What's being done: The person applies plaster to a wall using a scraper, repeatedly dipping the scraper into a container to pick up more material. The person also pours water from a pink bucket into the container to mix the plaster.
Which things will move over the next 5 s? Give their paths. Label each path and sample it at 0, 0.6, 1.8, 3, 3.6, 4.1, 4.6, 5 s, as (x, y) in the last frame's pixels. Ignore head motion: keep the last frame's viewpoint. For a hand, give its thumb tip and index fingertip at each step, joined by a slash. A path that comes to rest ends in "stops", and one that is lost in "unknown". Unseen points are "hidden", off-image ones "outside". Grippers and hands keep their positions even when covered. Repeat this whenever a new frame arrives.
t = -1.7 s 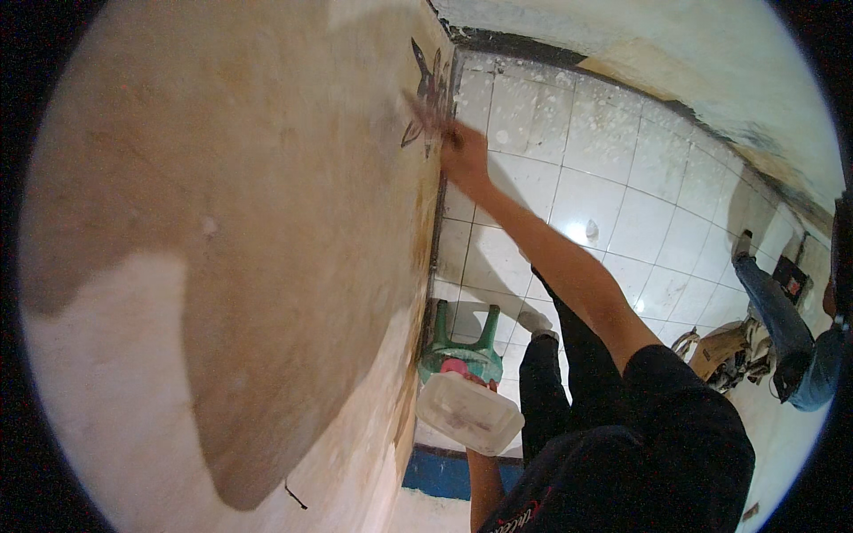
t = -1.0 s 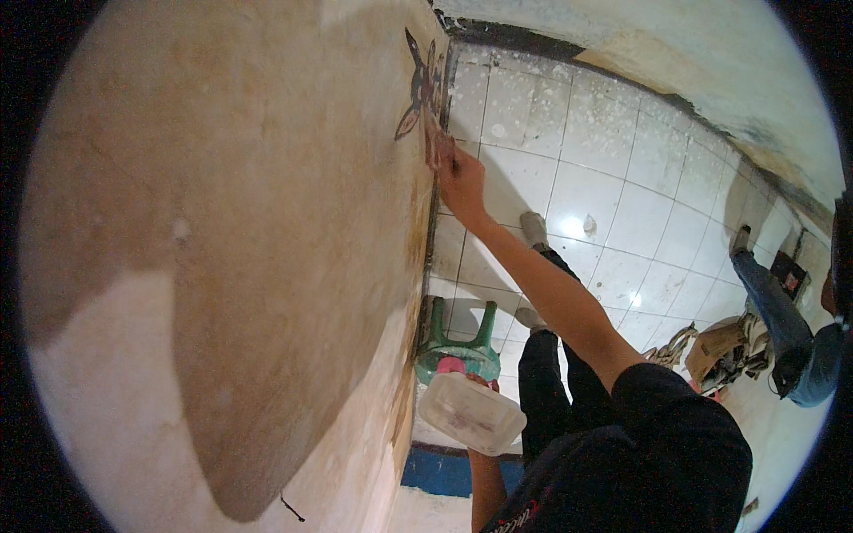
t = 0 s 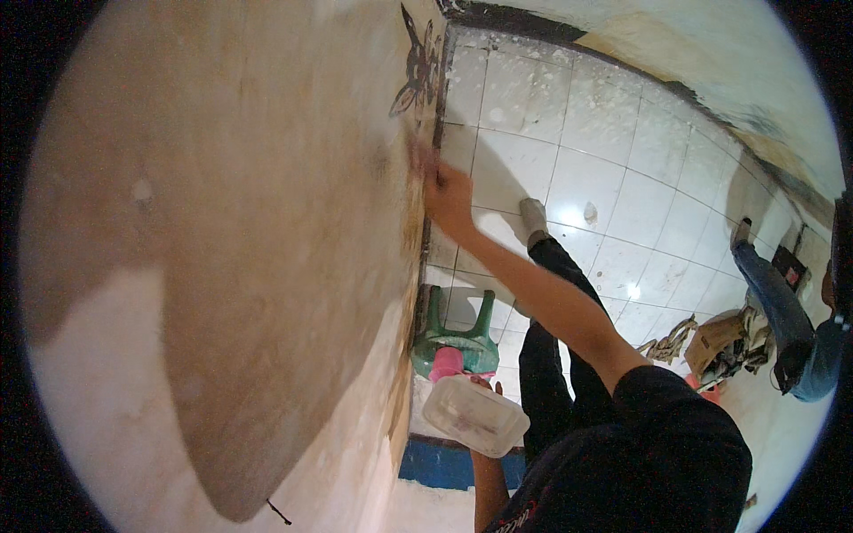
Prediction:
red plastic scraper: (425, 160) (437, 89) (428, 156) (426, 146) (421, 119) (432, 141) (441, 37) (409, 237)
right hand: (427, 169)/(420, 152) (442, 114)/(438, 98) (435, 146)/(423, 160) (436, 151)/(433, 158) (422, 135)/(421, 126) (434, 125)/(431, 140) (449, 24)/(446, 50) (418, 246)/(406, 235)

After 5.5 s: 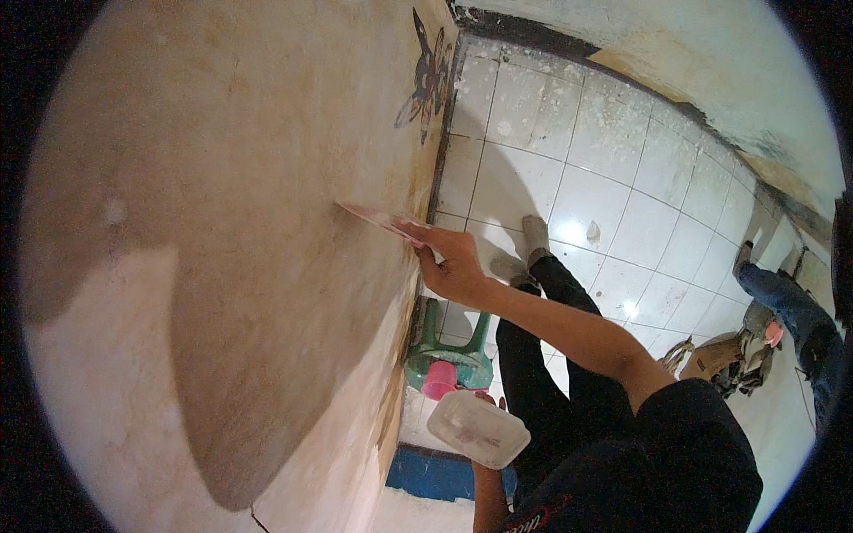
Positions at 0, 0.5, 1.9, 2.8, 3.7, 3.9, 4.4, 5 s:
red plastic scraper: (380, 220) (409, 96) (455, 86) (392, 254) (408, 172) (430, 207) (379, 257) (356, 175)
translucent rectangular plastic container: (478, 429) (479, 425) (465, 427) (464, 430) (465, 430) (467, 434) (461, 433) (456, 430)
left hand: (479, 420)/(481, 401) (456, 417)/(467, 396) (442, 419)/(454, 398) (444, 424)/(457, 401) (444, 419)/(458, 399) (445, 426)/(459, 405) (438, 427)/(450, 406) (439, 422)/(447, 403)
right hand: (422, 240)/(405, 227) (417, 114)/(418, 113) (452, 80)/(459, 104) (419, 256)/(409, 247) (418, 168)/(413, 172) (443, 195)/(441, 200) (393, 288)/(384, 274) (354, 198)/(373, 200)

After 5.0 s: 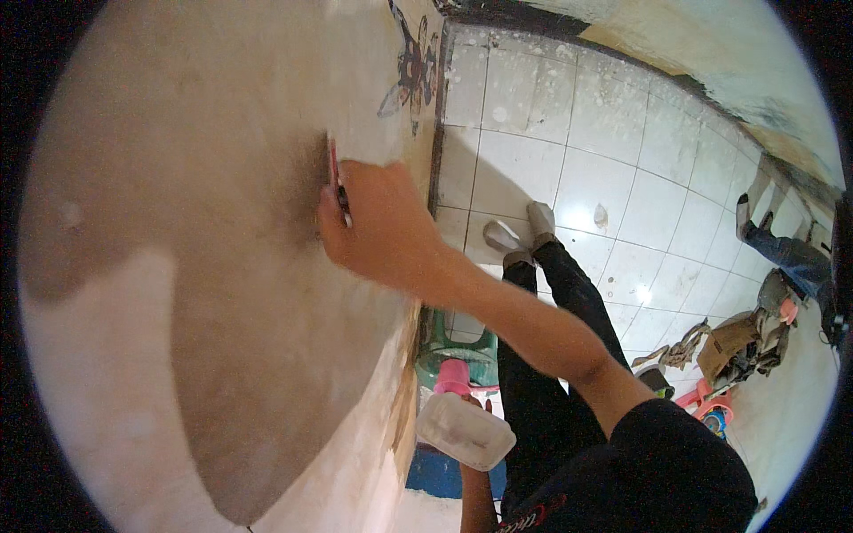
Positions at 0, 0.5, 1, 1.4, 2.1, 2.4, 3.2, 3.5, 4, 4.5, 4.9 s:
red plastic scraper: (332, 165) (388, 90) (434, 31) (356, 24) (189, 15) (666, 146) (725, 317) (713, 327) (705, 323) (695, 340) (639, 419)
translucent rectangular plastic container: (467, 430) (464, 427) (462, 423) (467, 428) (464, 426) (450, 447) (521, 489) outside outside (563, 512) (542, 519)
left hand: (448, 424)/(456, 402) (436, 419)/(447, 394) (433, 419)/(444, 393) (440, 425)/(449, 399) (430, 430)/(439, 397) (423, 460)/(423, 429) (497, 503)/(501, 486) outside outside (556, 523)/(547, 514) (532, 530)/(525, 516)
right hand: (331, 190)/(353, 191) (393, 75)/(400, 75) (434, 14)/(437, 16) outside/(375, 9) outside (735, 176)/(702, 128) (738, 322)/(732, 315) (726, 329)/(722, 322) (712, 315)/(710, 318) (708, 336)/(704, 337) (658, 419)/(655, 420)

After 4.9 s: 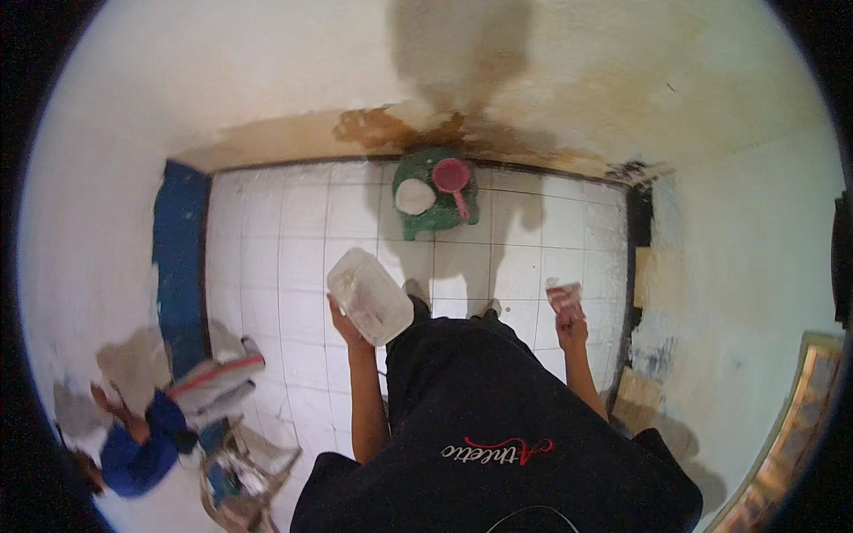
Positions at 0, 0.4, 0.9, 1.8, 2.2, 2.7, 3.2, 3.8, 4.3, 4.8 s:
red plastic scraper: (565, 300) (512, 285) (429, 216) (429, 181) (405, 174) (384, 163) (382, 181) (411, 195) (410, 195) (400, 209)
translucent rectangular plastic container: (369, 296) (380, 243) (403, 220) (418, 175) (407, 179) (392, 175) (381, 180) (406, 193) (407, 195) (397, 208)
left hand: (329, 295)/(354, 272) (338, 230)/(382, 211) (385, 210)/(404, 198) (408, 145)/(429, 148) (386, 146)/(405, 152) (371, 147)/(393, 152) (367, 147)/(382, 151) (353, 165)/(364, 167) (334, 163)/(333, 177) (345, 183)/(350, 193)
right hand: (576, 312)/(574, 310) (526, 301)/(520, 290) (443, 227)/(443, 216) (437, 193)/(442, 197) (415, 181)/(420, 182) (400, 168)/(404, 170) (395, 184)/(399, 181) (420, 207)/(423, 201) (420, 205)/(424, 199) (414, 209)/(415, 211)

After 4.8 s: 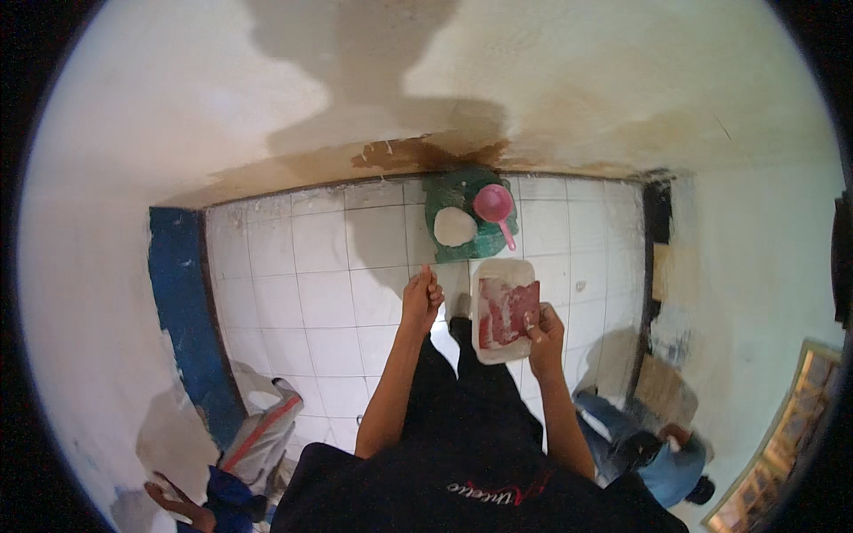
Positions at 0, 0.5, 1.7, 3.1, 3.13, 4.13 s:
red plastic scraper: (509, 312) (505, 304) (474, 290) (484, 266) stops
translucent rectangular plastic container: (505, 310) (503, 303) (458, 287) (470, 265) stops
pink water dipper with handle: (493, 204) (493, 204) (493, 204) (529, 241) (529, 241) (521, 248)
left hand: (424, 268)/(433, 281) (449, 293)/(456, 291) (426, 276)/(436, 264) (440, 263)/(454, 251) stops
right hand: (527, 315)/(526, 314) (522, 305)/(522, 304) (550, 245)/(552, 241) (535, 283)/(537, 293) (535, 284)/(536, 292) (529, 290)/(531, 287)

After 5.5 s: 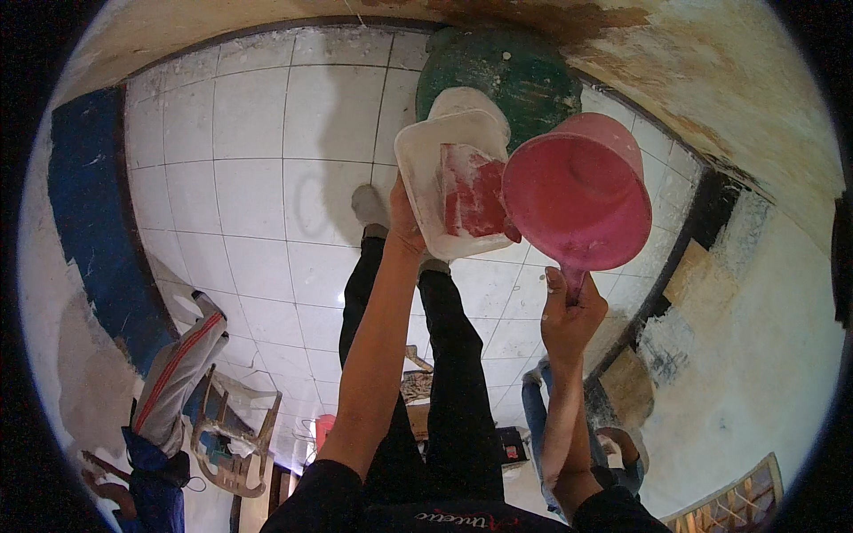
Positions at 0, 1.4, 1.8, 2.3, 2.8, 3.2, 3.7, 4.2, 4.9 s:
red plastic scraper: (475, 193) (459, 245) (471, 224) (474, 232) (496, 230) (502, 223) (480, 159) (468, 139) (470, 138)
translucent rectangular plastic container: (454, 184) (438, 238) (453, 218) (446, 220) (447, 210) (414, 213) (368, 235) (376, 232) (378, 233)
pink water dipper with handle: (577, 195) (563, 112) (553, 114) stops
left hand: (404, 164)/(437, 151) (396, 220)/(422, 207) (408, 199)/(436, 185) (405, 198)/(430, 184) (402, 185)/(432, 170) (372, 192)/(409, 176) (319, 226)/(380, 196) (327, 222)/(389, 194) (332, 220)/(389, 193)
right hand: (553, 272)/(559, 262) (563, 157)/(574, 162) (495, 240)/(506, 229) (498, 256)/(508, 256) (513, 268)/(523, 261) (526, 251)/(523, 238) (490, 175)/(487, 164) (474, 157)/(475, 146) (470, 156)/(470, 145)

